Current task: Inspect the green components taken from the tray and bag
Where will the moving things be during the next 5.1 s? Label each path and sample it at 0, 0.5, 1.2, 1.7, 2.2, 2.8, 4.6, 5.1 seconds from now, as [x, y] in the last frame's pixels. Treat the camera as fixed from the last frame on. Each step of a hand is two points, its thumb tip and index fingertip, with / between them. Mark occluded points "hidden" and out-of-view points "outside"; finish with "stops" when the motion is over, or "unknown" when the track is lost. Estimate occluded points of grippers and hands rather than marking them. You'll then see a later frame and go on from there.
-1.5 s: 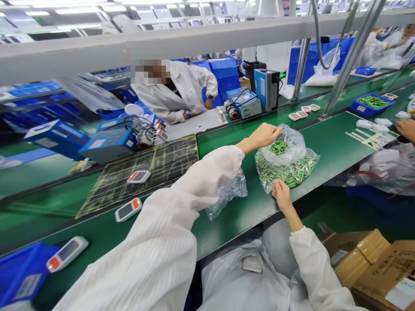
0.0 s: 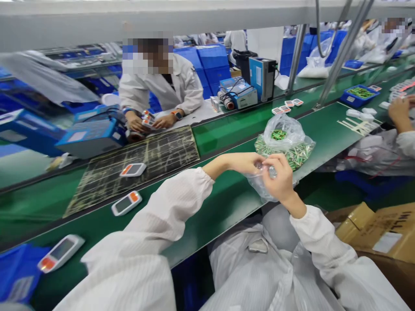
empty crumpled clear plastic bag: [265, 183] [287, 177] [296, 164] [290, 168] [313, 177] [306, 187] [363, 146] hidden
left hand: [263, 176]/[265, 173] [302, 153]/[304, 164] [308, 155]/[314, 145] [298, 155]/[298, 149] [337, 155]/[343, 151] [328, 160]/[334, 161] unknown
right hand: [266, 167]/[262, 166] [291, 165]/[306, 155] [324, 154]/[328, 156] [308, 162]/[312, 156] [334, 152]/[337, 153] [329, 169]/[327, 169] [375, 127]/[372, 132] unknown

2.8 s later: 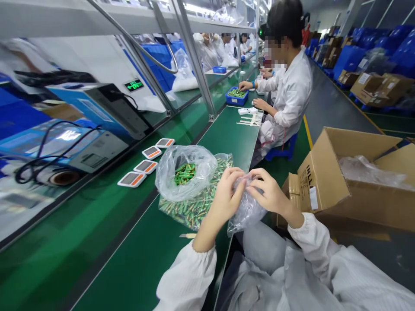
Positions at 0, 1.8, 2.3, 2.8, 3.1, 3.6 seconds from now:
empty crumpled clear plastic bag: [246, 210] [262, 129] hidden hidden hidden hidden
right hand: [250, 188]/[248, 188] [262, 114]/[263, 118] unknown

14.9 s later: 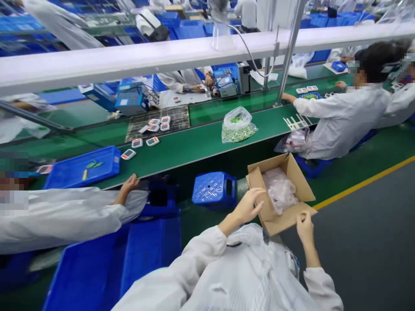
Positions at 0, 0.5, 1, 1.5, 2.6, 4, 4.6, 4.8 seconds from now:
open cardboard box: [281, 194] [286, 201] [288, 196] [284, 199] [283, 198] [280, 200] [277, 198] [276, 196]
pink plastic liner bag with contents: [280, 190] [281, 196] [280, 197] [275, 197] [279, 195] [277, 198] [275, 194] [275, 191]
left hand: [260, 201]/[264, 191] [267, 193]/[265, 194] [263, 186]/[261, 191] [250, 193]/[253, 197] [263, 216]/[254, 195] [255, 220]/[250, 201] [252, 222]/[248, 201] [251, 221]/[247, 201]
right hand: [298, 215]/[300, 213] [306, 229]/[306, 222] [305, 227]/[303, 216] [279, 227]/[278, 228] [292, 214]/[291, 219] [286, 217]/[287, 223] [283, 183]/[283, 187] [285, 179]/[285, 183]

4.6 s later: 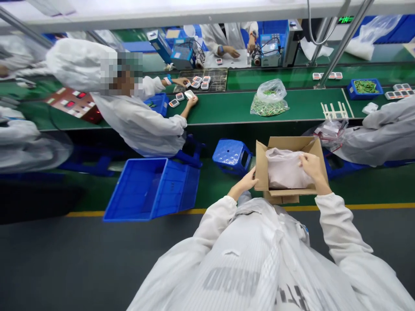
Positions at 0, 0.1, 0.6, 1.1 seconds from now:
right hand: [300, 156]/[298, 161] [303, 153]/[301, 158] [306, 157]/[304, 163] [271, 194]/[274, 200]

